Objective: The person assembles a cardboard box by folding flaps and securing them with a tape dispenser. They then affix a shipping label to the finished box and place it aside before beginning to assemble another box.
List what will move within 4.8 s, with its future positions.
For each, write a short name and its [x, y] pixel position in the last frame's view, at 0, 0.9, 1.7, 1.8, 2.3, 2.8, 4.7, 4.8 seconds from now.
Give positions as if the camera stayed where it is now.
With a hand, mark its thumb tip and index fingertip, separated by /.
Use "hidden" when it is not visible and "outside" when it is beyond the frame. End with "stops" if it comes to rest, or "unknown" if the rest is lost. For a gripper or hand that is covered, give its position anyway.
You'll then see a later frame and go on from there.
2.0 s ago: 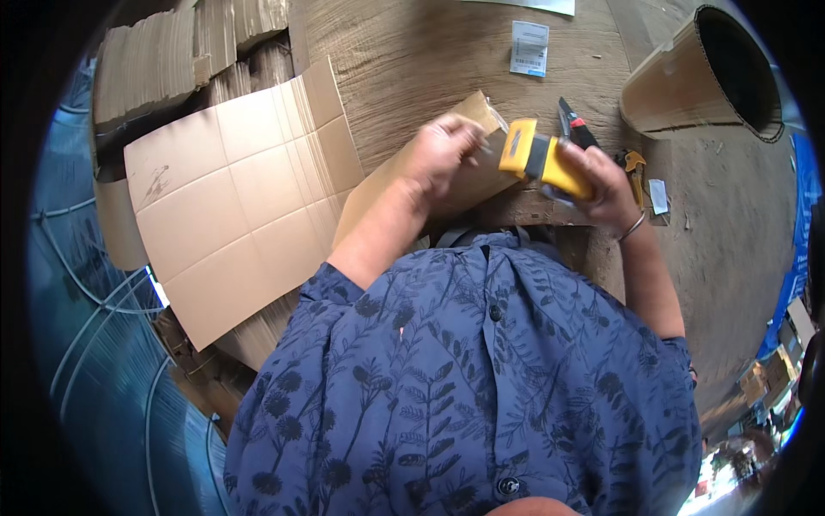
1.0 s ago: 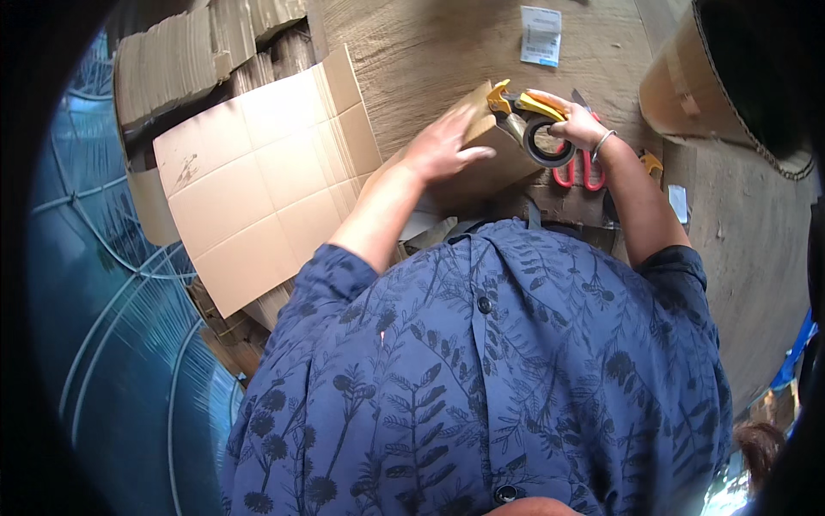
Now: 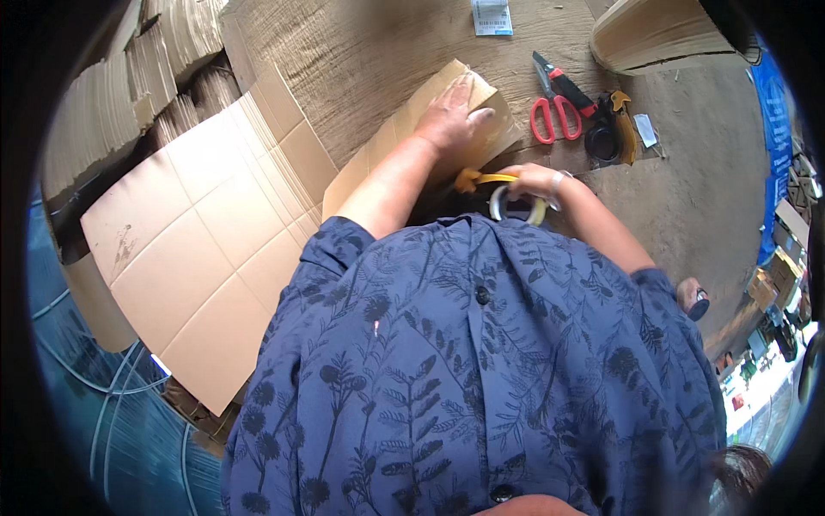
folded cardboard box: [419, 148] [436, 151] [426, 190] [421, 189] [421, 189] [421, 189] [423, 199] [419, 190]
yellow tape dispenser: [503, 191] [574, 140] [538, 164] [517, 187] [506, 220] [481, 205] [473, 186] [452, 175]
left hand: [488, 112]/[464, 75] [403, 112]/[395, 127] [429, 192]/[403, 184] [422, 182]/[411, 171] [365, 142]/[372, 141] [388, 102]/[391, 104] [443, 145]/[421, 132] [418, 121]/[399, 123]
right hand: [513, 202]/[495, 188] [564, 156]/[591, 135] [537, 193]/[563, 150] [523, 215]/[541, 175] [537, 255]/[525, 217] [507, 241]/[492, 194] [487, 218]/[478, 179] [471, 215]/[462, 173]

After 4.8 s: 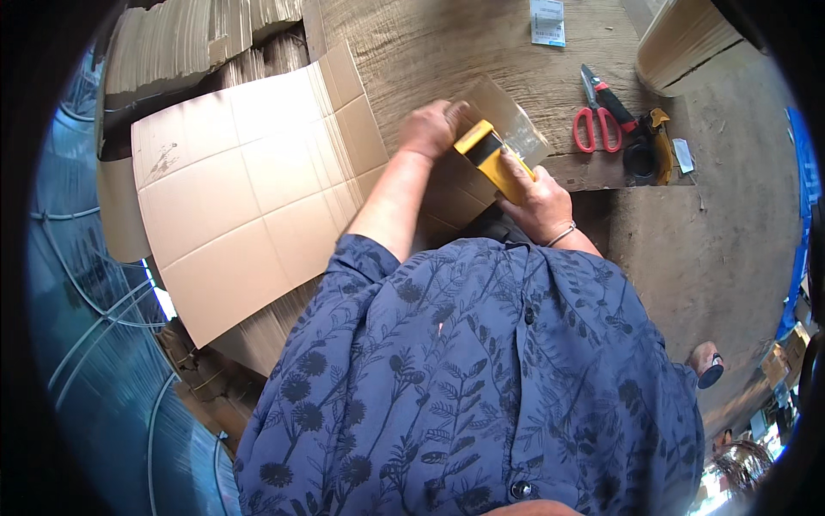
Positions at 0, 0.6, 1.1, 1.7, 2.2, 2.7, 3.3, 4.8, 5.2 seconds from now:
folded cardboard box: [458, 174] [412, 116] [406, 120] [371, 99] [371, 101] [388, 134] [452, 180] [450, 122] [451, 125]
yellow tape dispenser: [491, 159] [457, 125] [439, 101] [474, 136] [441, 94] [566, 144] [551, 128] [535, 77] [548, 71]
left hand: [467, 106]/[450, 110] [408, 56]/[396, 54] [423, 47]/[410, 63] [351, 14]/[345, 23] [355, 9]/[351, 21] [484, 99]/[445, 66] [429, 238]/[407, 202] [403, 128]/[398, 89] [411, 140]/[394, 113]
right hand: [504, 203]/[500, 156] [480, 161]/[466, 118] [452, 134]/[438, 94] [492, 176]/[480, 128] [447, 112]/[441, 86] [567, 155]/[590, 131] [557, 136]/[572, 110] [535, 66]/[543, 61] [567, 112]/[582, 114]

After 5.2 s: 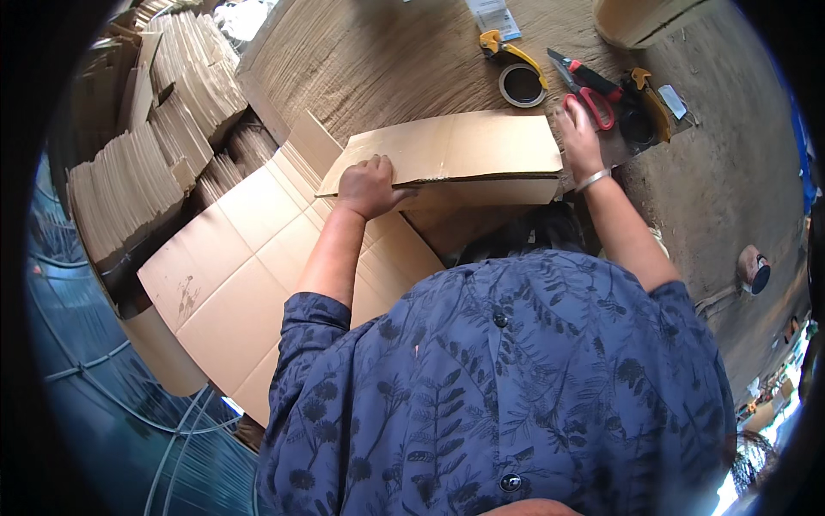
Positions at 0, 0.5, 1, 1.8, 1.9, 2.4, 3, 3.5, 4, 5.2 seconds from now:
folded cardboard box: [445, 161] [439, 168] [422, 184] [440, 164] [442, 164] [405, 179] [405, 179] [405, 179] [405, 179] [435, 168]
yellow tape dispenser: [517, 72] [517, 72] [517, 72] [530, 72] [537, 82] [500, 184] [512, 194] [521, 185] [478, 190] [475, 172]
left hand: [413, 193]/[385, 171] [344, 190]/[349, 188] [360, 277]/[367, 274] [445, 158]/[422, 137] [442, 156]/[421, 136] [453, 162]/[471, 162] [381, 119]/[385, 123] [390, 103]/[389, 106] [358, 128]/[357, 130] [424, 130]/[428, 122]
right hand: [553, 108]/[564, 99] [545, 155]/[551, 140] [478, 109]/[470, 103] [546, 77]/[539, 57] [555, 95]/[551, 60] [539, 203]/[510, 147] [551, 226]/[526, 173] [553, 222]/[536, 167] [512, 223]/[487, 173] [498, 199]/[479, 158]

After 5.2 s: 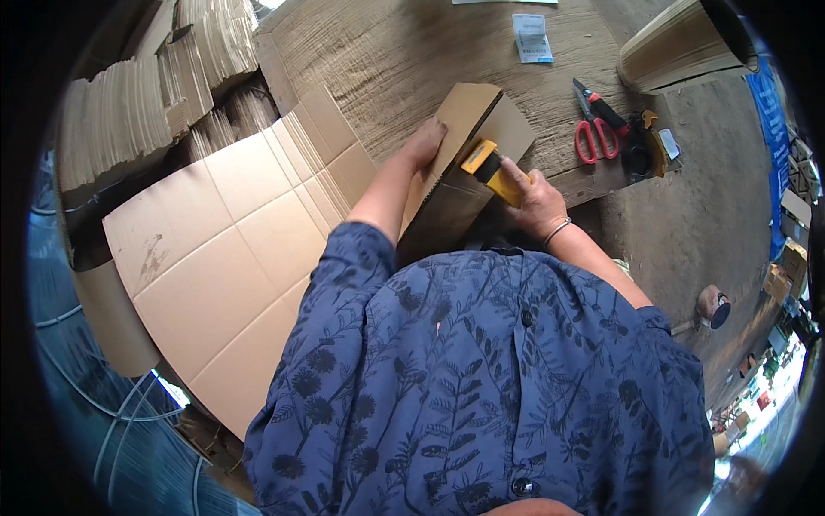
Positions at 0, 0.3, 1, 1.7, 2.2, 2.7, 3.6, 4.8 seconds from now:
folded cardboard box: [458, 161] [461, 162] [475, 153] [477, 156] [476, 174] [479, 173] [469, 189] [439, 214]
yellow tape dispenser: [496, 173] [501, 174] [508, 183] [556, 99] [539, 93] stops
red and black utility knife: [603, 108] [603, 108] [603, 108] [603, 108] [587, 105] [598, 104] [564, 168] [507, 160]
left hand: [445, 126]/[446, 121] [455, 171]/[453, 133] [474, 152]/[446, 126] [474, 160]/[449, 122] [446, 198]/[434, 165] [444, 212]/[434, 175] [456, 199]/[442, 164] [462, 184]/[441, 154]
right hand: [509, 204]/[501, 160] [513, 207]/[505, 161] [518, 213]/[510, 175] [551, 130]/[564, 92] [597, 117]/[597, 105] [602, 117]/[602, 99] [563, 194]/[550, 168] [539, 164]/[538, 160]

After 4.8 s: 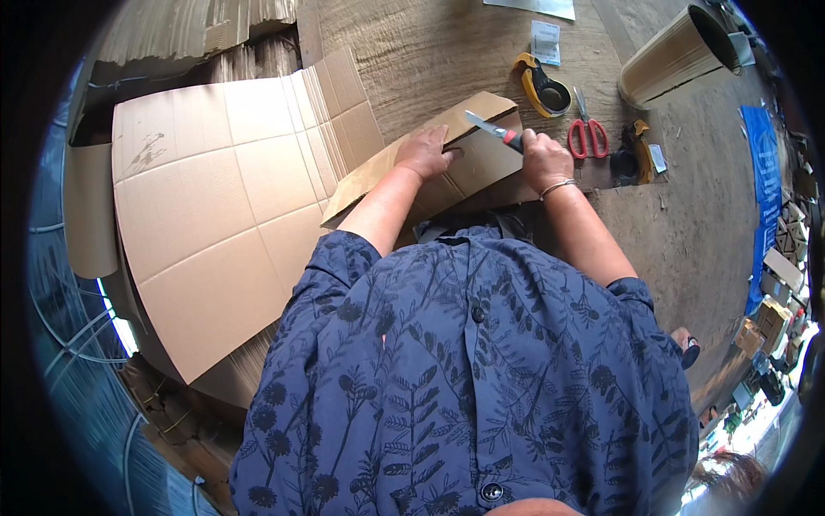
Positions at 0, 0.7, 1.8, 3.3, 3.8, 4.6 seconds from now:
red and black utility knife: [503, 133] [533, 131] [539, 79] [511, 138] [504, 136] [521, 129]
left hand: [457, 153]/[442, 125] [455, 159]/[439, 130] [337, 161]/[325, 156] [380, 203]/[340, 181] [449, 179]/[433, 144] [451, 178]/[435, 145]
right hand: [532, 146]/[532, 143] [555, 140]/[551, 138] [528, 89]/[542, 92] [528, 160]/[531, 154] [531, 153]/[531, 149] [549, 130]/[547, 129]

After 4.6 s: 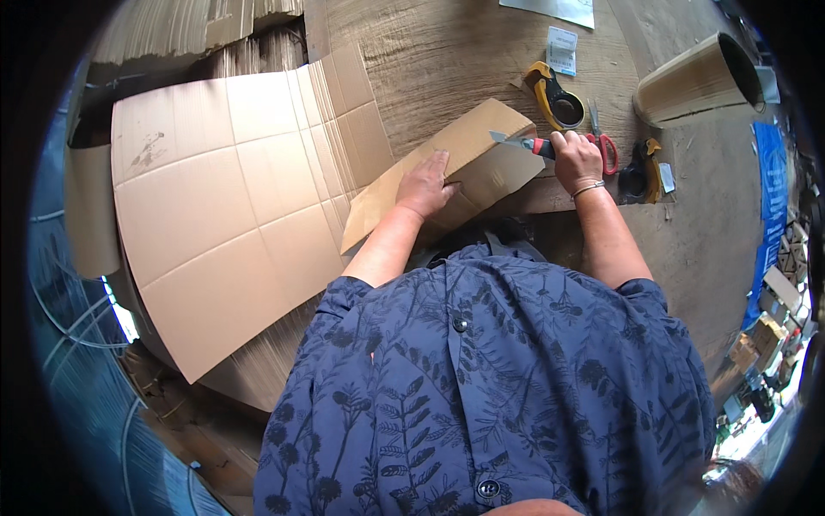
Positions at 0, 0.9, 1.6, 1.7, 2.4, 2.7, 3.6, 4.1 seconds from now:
folded cardboard box: [449, 174] [449, 174] [450, 176] [448, 174] [441, 179] [411, 166] [449, 161] [448, 155]
red and black utility knife: [531, 144] [609, 164] [623, 159] [592, 141] [521, 97] [535, 117] [525, 136] [520, 130]
left hand: [457, 187]/[442, 152] [452, 190]/[439, 156] [455, 183]/[441, 149] [454, 183]/[442, 151] [369, 202]/[379, 202] [322, 216]/[332, 202] [460, 158]/[439, 117] [479, 149]/[466, 114]
right hand: [559, 145]/[557, 143] [611, 185]/[616, 178] [611, 164]/[618, 162] [581, 153]/[594, 147] [513, 125]/[536, 119] [518, 137]/[540, 123] [538, 159]/[541, 143] [543, 150]/[540, 139]

